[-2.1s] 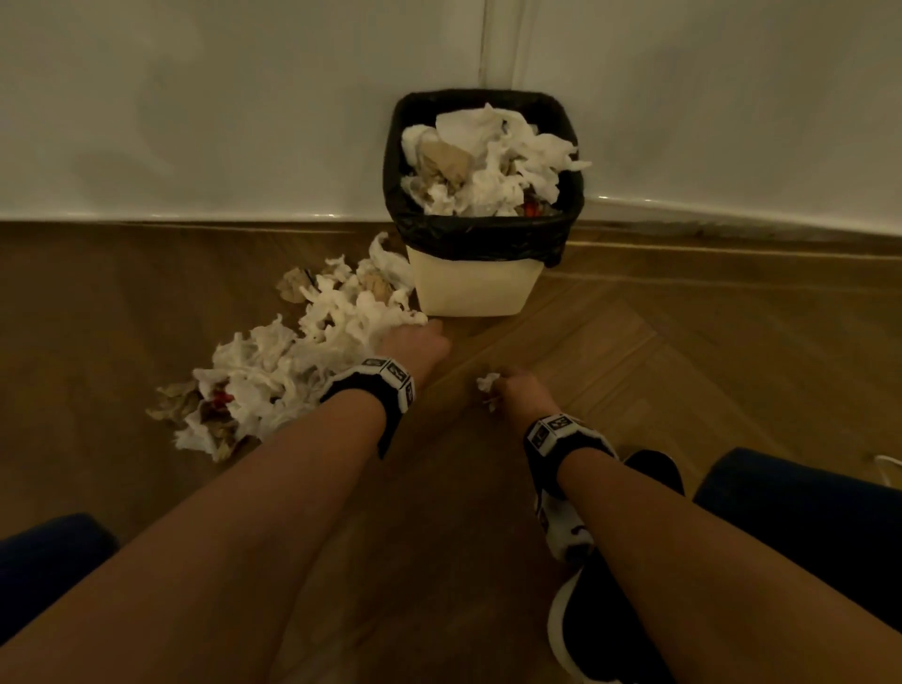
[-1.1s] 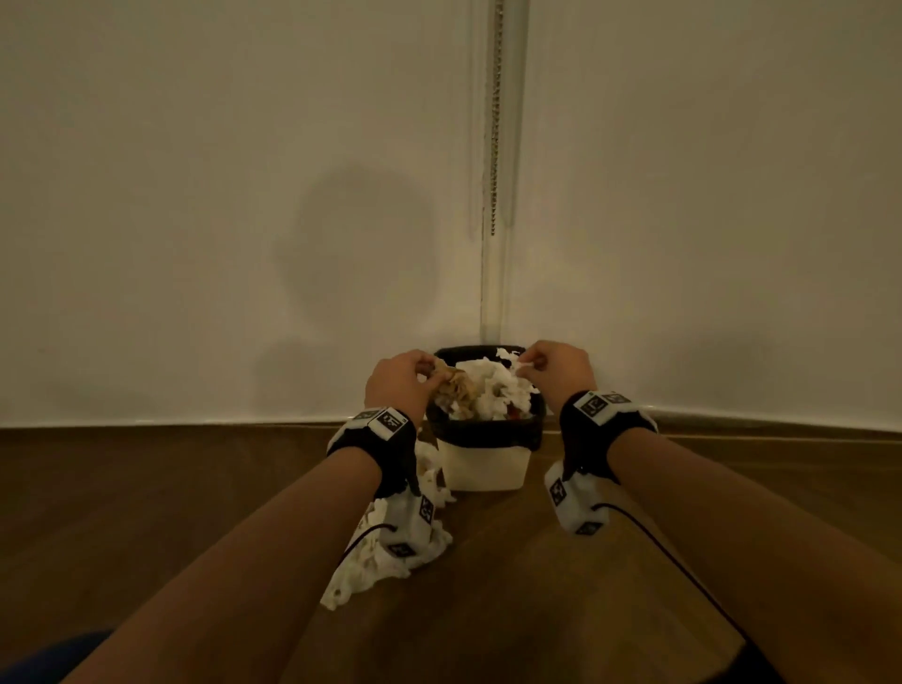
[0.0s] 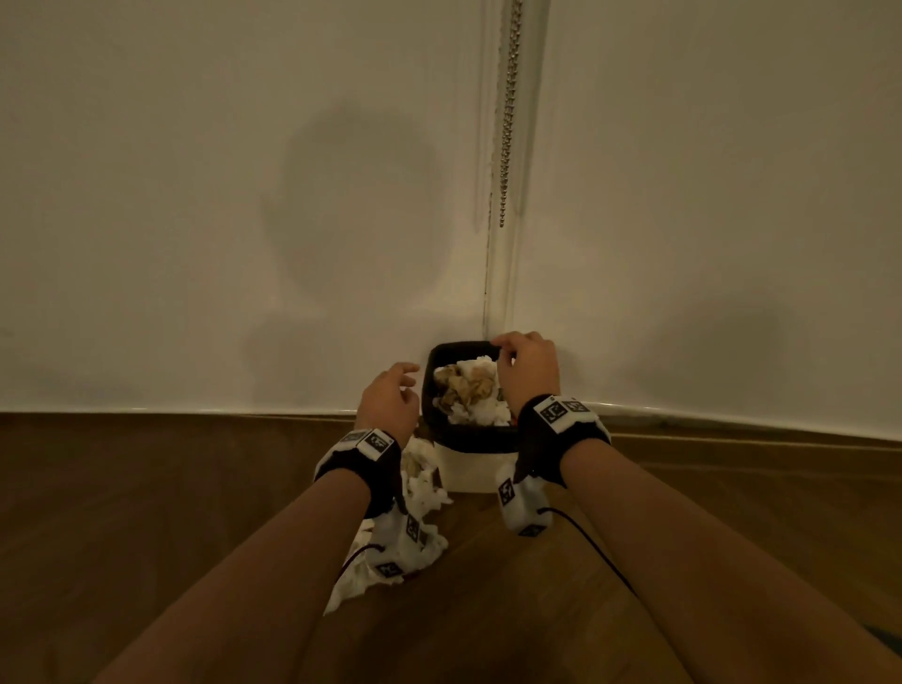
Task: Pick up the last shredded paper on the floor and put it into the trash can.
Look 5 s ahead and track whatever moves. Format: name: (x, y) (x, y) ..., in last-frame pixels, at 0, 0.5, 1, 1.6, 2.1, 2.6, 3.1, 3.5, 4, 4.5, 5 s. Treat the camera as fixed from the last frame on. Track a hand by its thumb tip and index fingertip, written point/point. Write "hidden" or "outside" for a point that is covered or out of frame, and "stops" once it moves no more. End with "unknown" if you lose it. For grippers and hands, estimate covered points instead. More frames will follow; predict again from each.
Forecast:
white tissue scrap: hidden hidden hidden hidden (390, 584) (400, 557) (431, 449) (455, 381) hidden hidden hidden
torn white tissue strip: hidden hidden hidden (418, 529) (440, 539) (466, 541) (491, 419) (512, 362) hidden hidden hidden
left hand: (406, 388)/(419, 367) (348, 510)/(360, 495) (359, 579)/(370, 566) (379, 585)/(374, 545) (380, 591)/(383, 582) (384, 553)/(405, 532) (424, 449)/(440, 431) (449, 377)/(459, 363) (467, 401)/(461, 406) (464, 417)/(463, 417) (379, 442)/(391, 432)
right hand: (509, 347)/(494, 340) (418, 457)/(416, 457) (415, 548)/(412, 552) (421, 548)/(428, 553) (450, 568)/(447, 559) (479, 531)/(471, 525) (507, 404)/(497, 396) (531, 368)/(523, 360) (474, 413)/(479, 413) (481, 413)/(484, 419) (463, 390)/(464, 373)

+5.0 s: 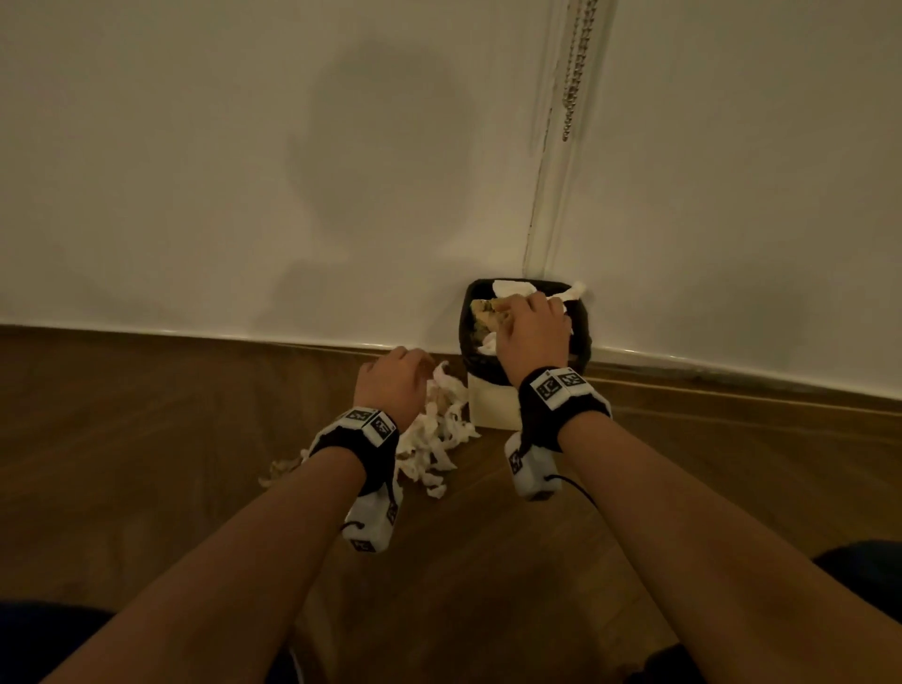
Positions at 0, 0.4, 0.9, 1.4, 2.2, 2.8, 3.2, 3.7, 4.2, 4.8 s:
large bunch of white tissue: (345, 477) (345, 477) (345, 477) (337, 489) (354, 484) (433, 395) (517, 297) (549, 332) (538, 322) hidden
left hand: (419, 365)/(430, 357) (323, 449)/(335, 437) (320, 518)/(289, 474) (308, 520)/(303, 504) (329, 497)/(319, 477) (401, 382)/(393, 366) (472, 302)/(461, 286) (509, 320)/(502, 308) (515, 360)/(520, 348) (515, 351)/(516, 341)
right hand: (507, 318)/(507, 303) (419, 371)/(413, 364) (371, 450)/(363, 420) (365, 501)/(351, 485) (388, 487)/(381, 483) (471, 365)/(461, 349) (556, 272)/(553, 256) (577, 328)/(580, 315) (515, 350)/(532, 322) (524, 354)/(527, 351)

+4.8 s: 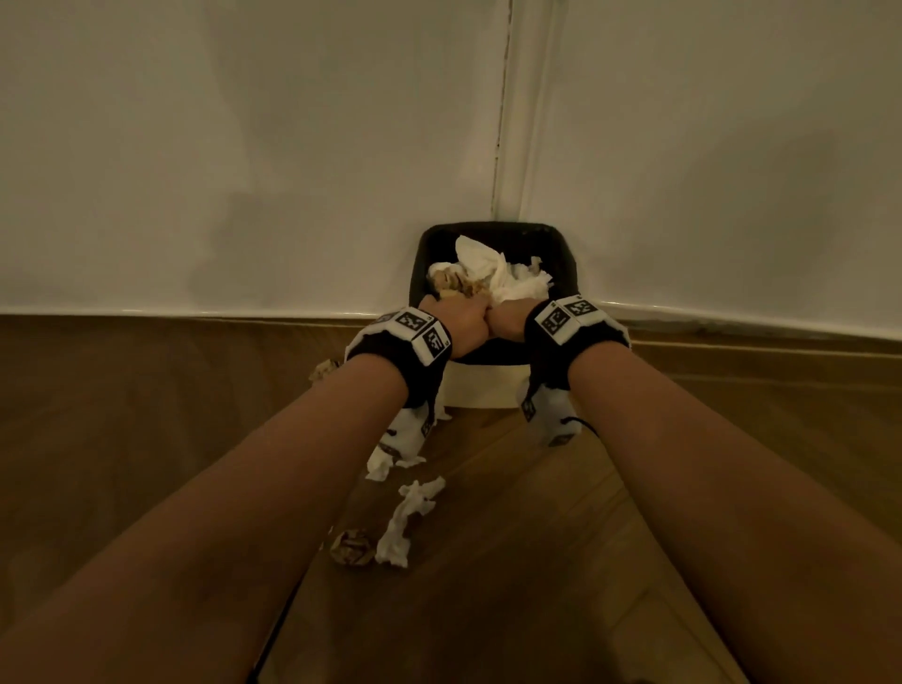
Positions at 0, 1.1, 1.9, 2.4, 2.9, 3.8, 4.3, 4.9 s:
twisted white tissue strip: (406, 519) (406, 519) (406, 519) (394, 624) (398, 612) (476, 444) (554, 235) (514, 290)
brown paper ball: (352, 547) (352, 547) (352, 547) (377, 567) (388, 533) (487, 328) (576, 146) hidden
crumpled white tissue piece: hidden hidden (284, 514) (279, 511) (298, 534) hidden hidden (475, 238)
left hand: (483, 318)/(486, 304) (323, 433)/(346, 418) (331, 531)/(314, 492) (326, 525)/(310, 507) (297, 541)/(312, 533) (376, 406)/(382, 379) (460, 213)/(468, 155) (462, 227)/(464, 220)
right hand: (496, 320)/(501, 315) (456, 361)/(450, 345) (343, 573)/(355, 504) (388, 593)/(364, 549) (392, 542)/(379, 548) (476, 358)/(468, 377) (577, 143)/(561, 143) (517, 234)/(514, 209)

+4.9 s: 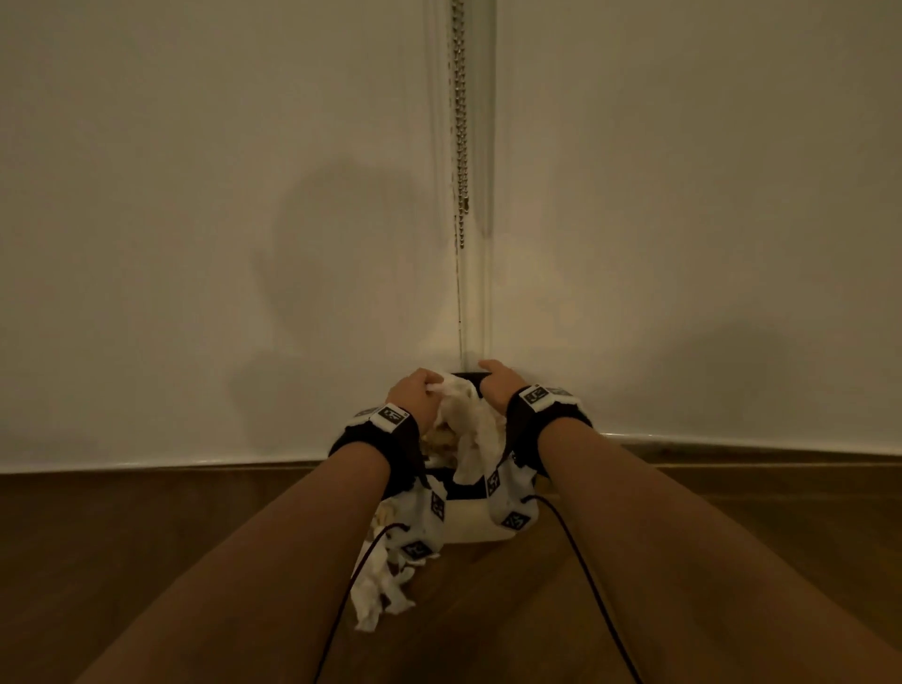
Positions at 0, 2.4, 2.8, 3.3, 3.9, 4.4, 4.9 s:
dark brown paper wad: hidden outside (264, 629) (336, 547) (428, 442) hidden hidden
small white tissue wad: hidden (268, 626) (303, 568) (357, 481) (475, 455) hidden hidden
left hand: (434, 385)/(437, 378) outside/(200, 674) (219, 659)/(229, 645) (297, 514)/(281, 488) (434, 439)/(433, 420) (450, 454)/(453, 445) (459, 472)/(455, 466)
right hand: (479, 386)/(476, 365) (290, 646)/(294, 628) (290, 619)/(300, 617) (371, 483)/(358, 459) (490, 440)/(477, 444) (464, 458)/(467, 435) (469, 471)/(478, 466)

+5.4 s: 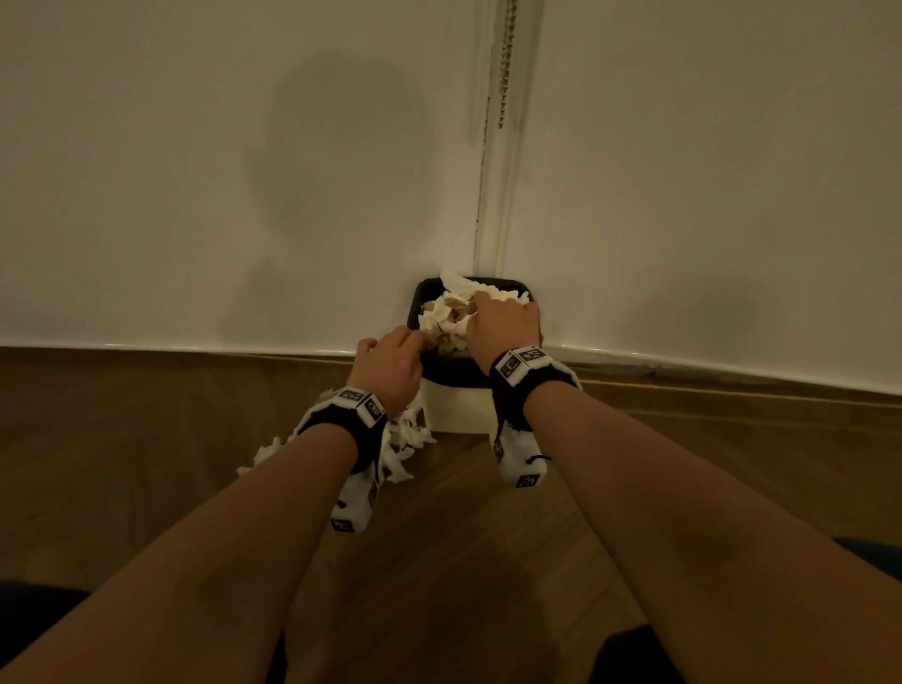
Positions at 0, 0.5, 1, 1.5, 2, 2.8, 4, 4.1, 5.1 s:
white tissue clump with red scrap: (264, 456) (264, 456) (264, 456) (276, 452) (276, 464) (281, 457) (432, 282) (439, 290) hidden
shredded white tissue: hidden hidden (358, 428) (369, 437) (359, 448) (382, 438) (500, 283) (500, 282) hidden
left hand: (416, 352)/(430, 336) (293, 428)/(307, 413) (289, 486)/(304, 434) (298, 487)/(296, 466) (309, 463)/(306, 492) (293, 461)/(313, 460) (425, 291)/(423, 264) (432, 299)/(430, 280) (465, 332)/(465, 323)
right hand: (474, 313)/(473, 308) (350, 385)/(347, 375) (363, 484)/(346, 432) (366, 493)/(351, 464) (353, 466)/(361, 465) (386, 429)/(389, 439) (501, 298)/(516, 282) (503, 304)/(516, 282) (474, 338)/(482, 311)

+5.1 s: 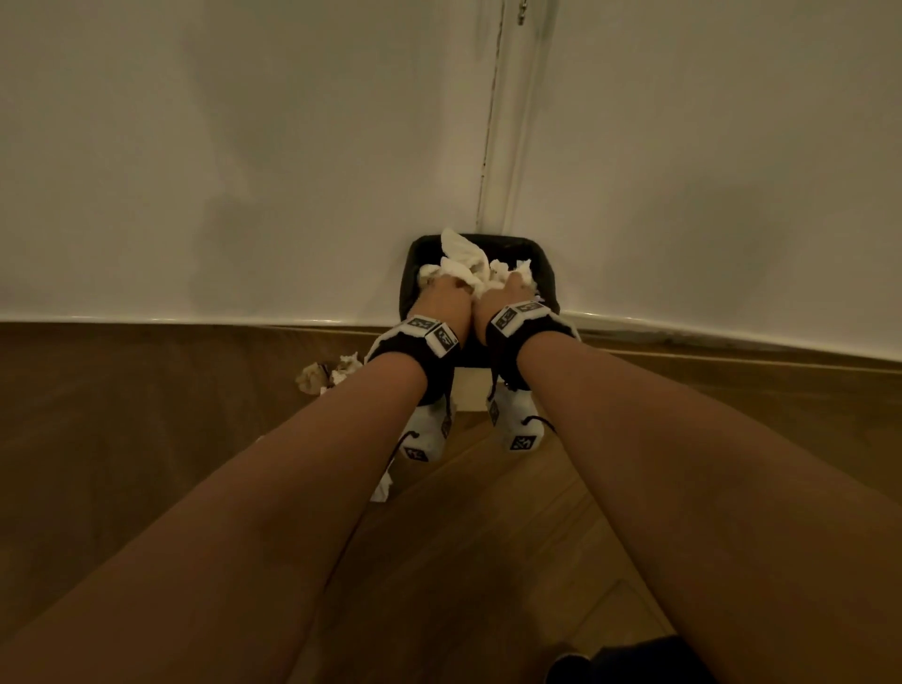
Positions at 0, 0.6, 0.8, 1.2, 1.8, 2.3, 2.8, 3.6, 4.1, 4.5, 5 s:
knotted white tissue shred: hidden hidden (324, 419) (324, 419) (324, 419) (322, 418) (300, 429) (290, 440) (290, 433) (383, 321) (431, 259)
long white tissue shred: (368, 458) (368, 458) (368, 458) (368, 458) (368, 458) (368, 445) (352, 449) (353, 486) (414, 483) (458, 407) (527, 290)
left hand: (468, 301)/(468, 290) (328, 314)/(323, 284) (292, 376)/(285, 340) (297, 446)/(256, 416) (356, 412)/(328, 402) (312, 435)/(306, 414) (293, 438)/(291, 445) (265, 436)/(249, 431) (277, 443)/(276, 421) (350, 312)/(353, 283) (424, 256)/(420, 254)
right hand: (480, 309)/(489, 275) (422, 283)/(434, 266) (350, 321)/(353, 309) (376, 436)/(370, 405) (385, 438)/(386, 411) (374, 438)/(379, 413) (369, 450)/(371, 423) (369, 463)/(379, 473) (410, 444)/(415, 424) (455, 319)/(456, 311) (529, 297)/(529, 275)

